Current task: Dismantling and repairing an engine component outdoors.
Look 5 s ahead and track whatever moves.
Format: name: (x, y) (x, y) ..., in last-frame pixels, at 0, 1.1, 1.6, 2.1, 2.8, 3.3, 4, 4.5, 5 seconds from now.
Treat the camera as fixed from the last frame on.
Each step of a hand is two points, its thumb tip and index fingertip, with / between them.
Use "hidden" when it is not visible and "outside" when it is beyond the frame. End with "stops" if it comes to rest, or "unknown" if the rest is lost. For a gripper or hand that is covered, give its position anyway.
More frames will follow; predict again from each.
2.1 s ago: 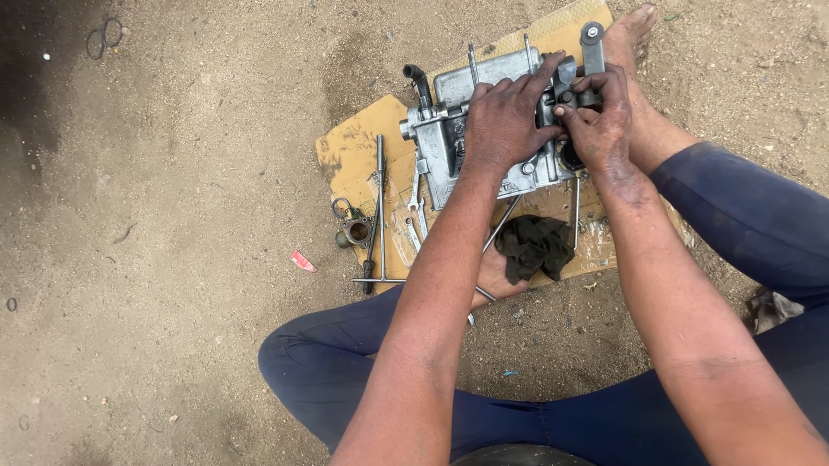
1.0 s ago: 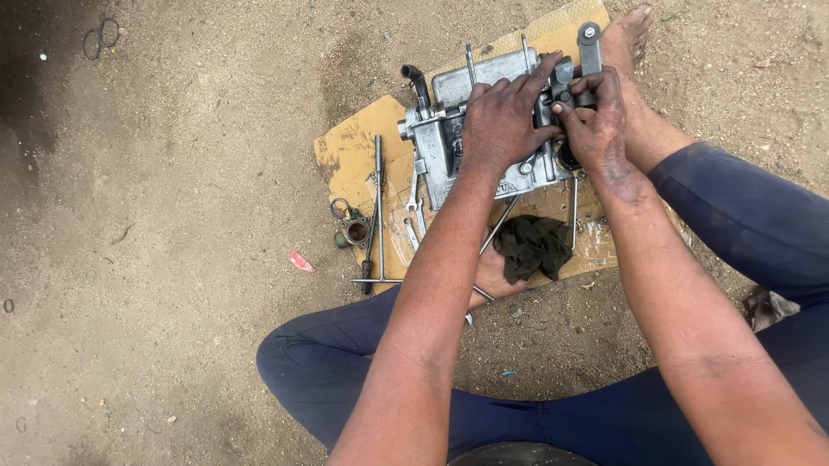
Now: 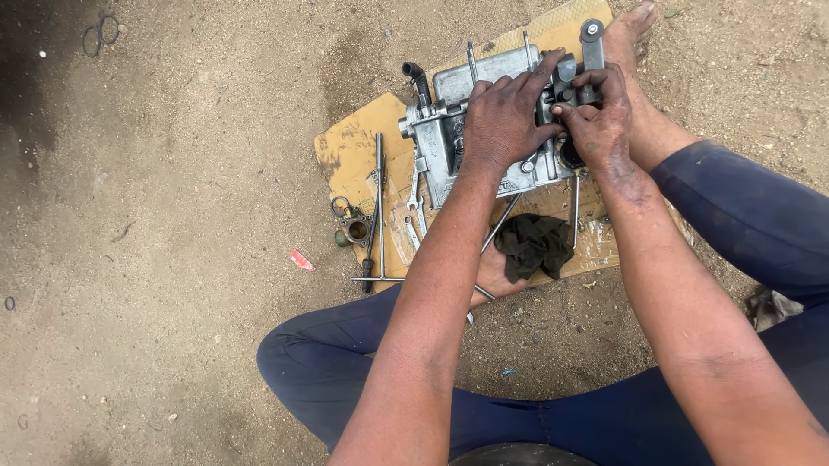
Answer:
grey metal lever and bracket assembly: (579, 73) (579, 73) (580, 74) (578, 74) (578, 73) (577, 74) (578, 74) (577, 76) (598, 74)
right hand: (554, 107)/(574, 84) (556, 107)/(573, 88) (565, 104)/(562, 90) (563, 106)/(566, 79) (564, 104)/(567, 88) (555, 108)/(568, 84) (559, 104)/(571, 88) (570, 91)/(575, 79) (601, 92)/(609, 79)

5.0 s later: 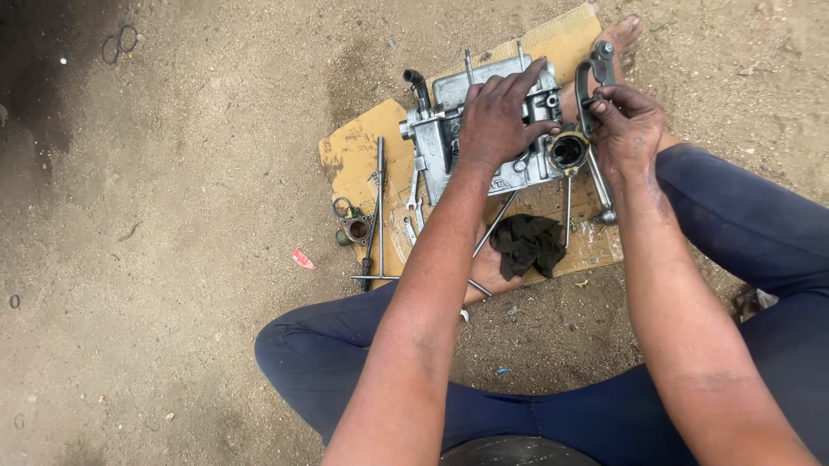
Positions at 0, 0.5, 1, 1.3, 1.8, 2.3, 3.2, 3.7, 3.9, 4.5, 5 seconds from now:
grey metal lever and bracket assembly: (593, 84) (608, 108) (517, 208) (463, 252) (407, 267) (400, 269) (382, 192) (370, 204) stops
pair of T-handle socket wrenches: (378, 212) (378, 212) (378, 212) (378, 212) (378, 212) (378, 212) (378, 212) (383, 218) (385, 219) (430, 221) (429, 225)
long silver combination spanner: (414, 184) (414, 184) (414, 184) (414, 184) (414, 184) (414, 184) (414, 184) (414, 184) (414, 184) (429, 201) (431, 211)
short silver combination spanner: (411, 233) (411, 233) (411, 233) (411, 233) (411, 233) (411, 233) (411, 233) (411, 233) (411, 233) (424, 243) (422, 248)
left hand: (561, 138)/(541, 59) (562, 175)/(548, 139) (508, 249)/(504, 226) (464, 277)/(459, 264) (411, 285)/(407, 277) (397, 280)/(399, 274) (369, 204)/(366, 198) (403, 278)/(370, 263) (391, 270)/(376, 258) (435, 274)/(434, 262) (370, 255)/(348, 219)
right hand: (596, 101)/(603, 89) (617, 128)/(622, 117) (519, 234)/(520, 217) (475, 275)/(469, 258) (419, 290)/(411, 276) (411, 297)/(400, 279) (444, 311)/(428, 291) (445, 312)/(430, 289) (443, 310)/(428, 288) (442, 312)/(433, 285) (443, 312)/(435, 287)

